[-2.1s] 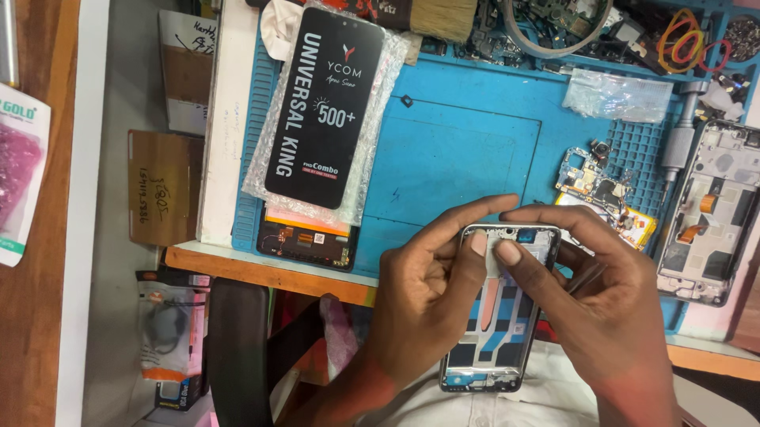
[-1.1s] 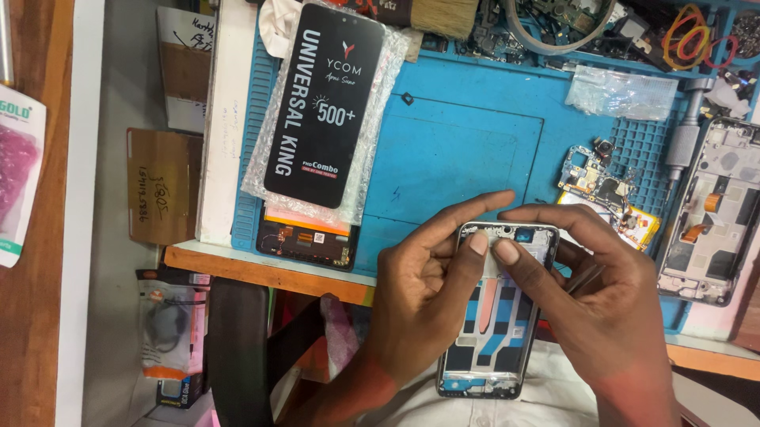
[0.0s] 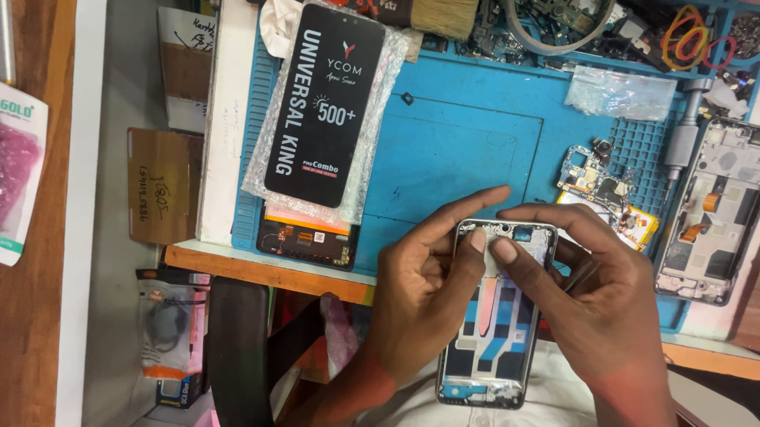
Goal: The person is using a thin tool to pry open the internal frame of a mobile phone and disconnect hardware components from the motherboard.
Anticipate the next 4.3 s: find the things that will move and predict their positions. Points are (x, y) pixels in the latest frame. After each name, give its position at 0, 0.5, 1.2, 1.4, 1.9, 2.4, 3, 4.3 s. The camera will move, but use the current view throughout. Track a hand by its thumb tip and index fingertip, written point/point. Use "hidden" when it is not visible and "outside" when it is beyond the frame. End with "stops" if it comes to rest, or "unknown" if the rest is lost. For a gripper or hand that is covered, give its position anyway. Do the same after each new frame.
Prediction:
silver phone midframe with blue and copper patches: (494, 311) (462, 260) (423, 199) (427, 200) (440, 203) (439, 204) (437, 204) (461, 221)
thin metal tweezers: (582, 278) (692, 255) outside outside (703, 194) (711, 188) (711, 187) (688, 254)
phone motherboard: (593, 179) (593, 179) (593, 179) (593, 179) (593, 179) (598, 167) (574, 157) (574, 157)
left hand: (486, 240)/(502, 192) (402, 177)/(358, 108) (430, 193)/(386, 122) (434, 192)/(406, 122) (450, 191)/(440, 133) (450, 191)/(438, 129) (446, 194)/(431, 135) (516, 251)/(510, 222)
right hand: (502, 250)/(509, 219) (517, 280)/(515, 260) (744, 195)/outside (757, 201)/outside (606, 191)/(671, 144) (610, 183)/(648, 156) (644, 175)/(646, 146) (598, 244)/(602, 219)

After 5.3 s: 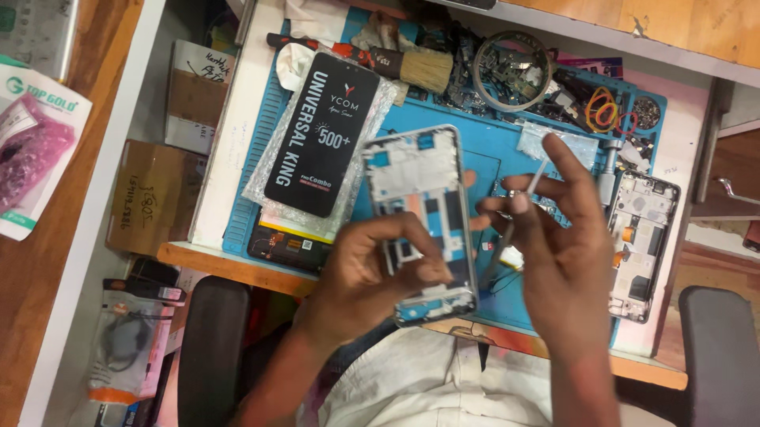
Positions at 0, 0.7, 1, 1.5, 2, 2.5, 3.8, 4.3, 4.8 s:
silver phone midframe with blue and copper patches: (420, 224) (379, 224) (382, 227) (381, 229) (397, 242) (438, 261) (409, 236) (420, 249) (415, 246)
thin metal tweezers: (524, 199) (451, 234) stops
tiny flex cable component: hidden hidden (580, 268) (576, 272) (531, 282) (496, 287) (478, 274) (472, 269) (478, 273)
left hand: (441, 275)/(431, 273) (421, 219)/(404, 227) (424, 218)/(408, 217) (422, 221)/(414, 190) (430, 238)/(442, 217) (492, 310)/(486, 290) (450, 257)/(446, 250) (477, 279)/(469, 271) (447, 248)/(453, 249)
right hand: (519, 200)/(548, 144) (558, 238)/(566, 209) (587, 272)/(598, 256) (587, 291)/(596, 277) (542, 299)/(570, 290) (502, 294)/(518, 283) (483, 295)/(512, 257) (480, 298)/(497, 265) (491, 295)/(508, 263)

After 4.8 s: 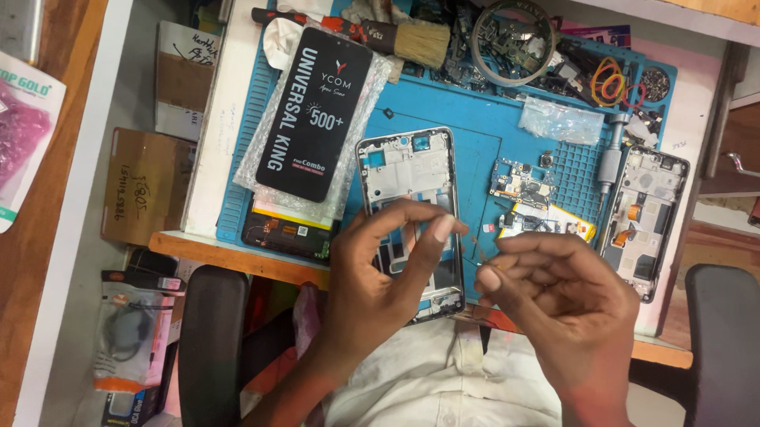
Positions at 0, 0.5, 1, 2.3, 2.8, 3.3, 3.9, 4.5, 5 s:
silver phone midframe with blue and copper patches: (412, 224) (420, 227) (400, 218) (418, 227) (435, 223) (406, 215) (432, 230) (422, 227) (421, 229)
tiny flex cable component: (479, 253) (475, 256) (485, 251) (483, 251) (479, 257) (495, 255) (490, 260) (480, 256) (527, 226)
left hand: (445, 226)/(452, 228) (465, 245)/(460, 235) (440, 231)/(441, 222) (470, 257)/(467, 236) (461, 255)/(459, 226) (439, 255)/(426, 240) (473, 278)/(475, 248) (469, 277)/(461, 243) (435, 220)/(449, 234)
right hand: (492, 275)/(509, 243) (486, 279)/(506, 247) (497, 272)/(516, 241) (493, 270)/(508, 245) (487, 278)/(503, 256) (508, 277)/(514, 253) (508, 276)/(510, 251) (510, 267)/(506, 244) (548, 240)/(547, 221)

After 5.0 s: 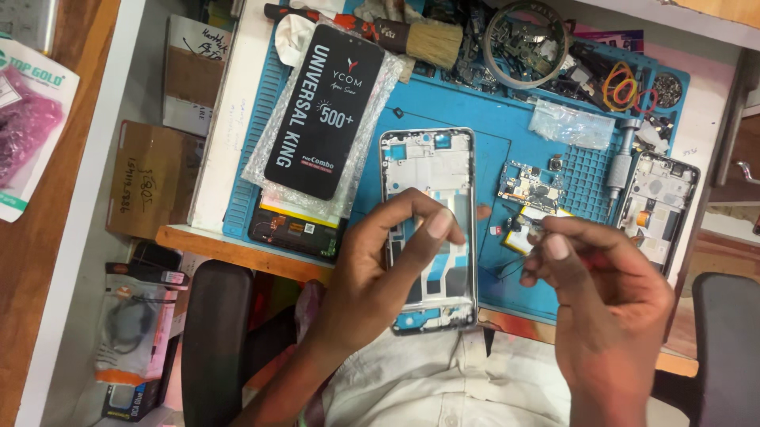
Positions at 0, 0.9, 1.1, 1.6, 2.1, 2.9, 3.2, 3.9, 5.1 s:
silver phone midframe with blue and copper patches: (430, 229) (448, 259) (461, 268) (433, 238) (432, 242) (416, 239) (378, 224) (392, 239) (396, 230)
thin metal tweezers: (430, 172) (430, 172) (430, 172) (430, 172) (430, 172) (430, 172) (430, 172) hidden (494, 310)
tiny flex cable component: (536, 229) (582, 241) (594, 222) (596, 213) (588, 211) (570, 223) hidden hidden hidden
left hand: (445, 220)/(457, 235) (380, 214)/(432, 137) (445, 286)/(450, 143) (473, 279)/(479, 206) (459, 265)/(458, 191) (387, 194)/(437, 169) (310, 182)/(397, 151) (318, 184)/(422, 168) (339, 189)/(400, 147)
right hand: (557, 244)/(555, 224) (600, 260)/(597, 239) (611, 232)/(616, 215) (611, 221)/(619, 205) (602, 218)/(610, 204) (578, 233)/(587, 217) (485, 243)/(496, 219) (445, 240)/(448, 199) (484, 314)/(490, 291)

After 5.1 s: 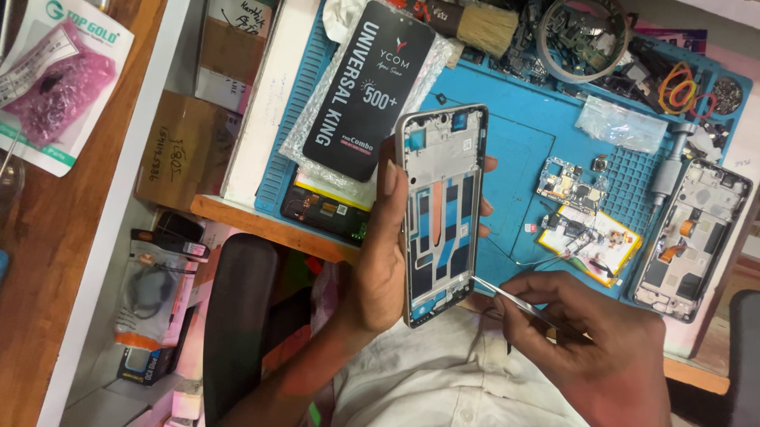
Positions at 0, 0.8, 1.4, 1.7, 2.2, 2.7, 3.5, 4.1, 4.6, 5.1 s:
silver phone midframe with blue and copper patches: (442, 217) (457, 226) (455, 223) (472, 233) (472, 234) (465, 230) (455, 219) (444, 213) (436, 211) (431, 210)
thin metal tweezers: (528, 308) (522, 304) (514, 312) (502, 325) (503, 324) (504, 320) (498, 319) (483, 316) (481, 315) (494, 319)
left hand: (391, 169)/(453, 133) (409, 176)/(472, 145) (398, 162)/(488, 153) (416, 184)/(480, 164) (423, 199)/(475, 164) (409, 182)/(470, 159) (394, 171)/(470, 143) (385, 168)/(451, 135) (371, 167)/(442, 130) (360, 165)/(445, 132)
right hand: (513, 312)/(521, 290) (503, 305)/(507, 285) (505, 318)/(515, 297) (480, 332)/(487, 304) (477, 330)/(481, 309) (478, 326)/(483, 307) (475, 312)/(482, 290) (468, 306)/(479, 291) (469, 302)/(478, 290) (476, 300)/(492, 286)

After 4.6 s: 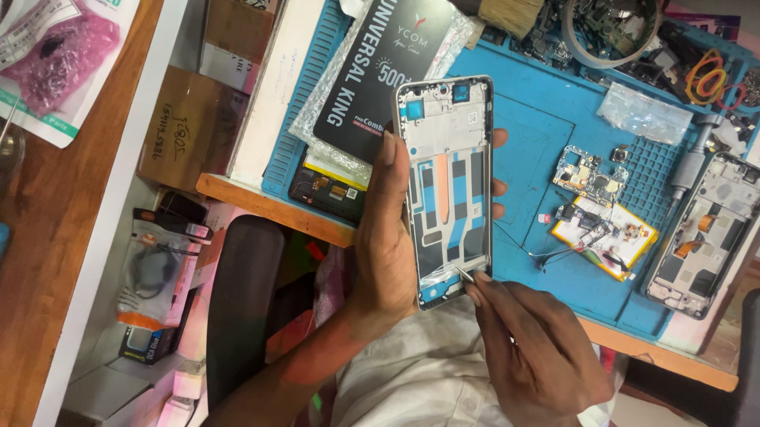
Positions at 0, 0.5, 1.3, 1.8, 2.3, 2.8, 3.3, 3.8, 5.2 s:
silver phone midframe with blue and copper patches: (449, 193) (443, 193) (441, 194) (444, 194) (446, 193) (447, 193) (446, 195) (442, 196) (421, 195)
thin metal tweezers: (490, 302) (503, 307) (518, 309) (515, 309) (515, 308) (516, 309) (509, 303) (501, 292) (542, 301)
left hand: (384, 145)/(457, 110) (372, 143)/(460, 111) (367, 147)/(456, 119) (382, 157)/(441, 110) (383, 154)/(446, 115) (383, 153)/(451, 116) (385, 154)/(450, 116) (379, 190)/(436, 124) (339, 196)/(418, 113)
right hand: (477, 290)/(488, 276) (485, 288)/(502, 273) (495, 300)/(506, 273) (489, 301)/(498, 274) (490, 300)/(495, 274) (487, 302)/(496, 275) (490, 294)/(499, 272) (492, 298)/(488, 283) (508, 288)/(522, 273)

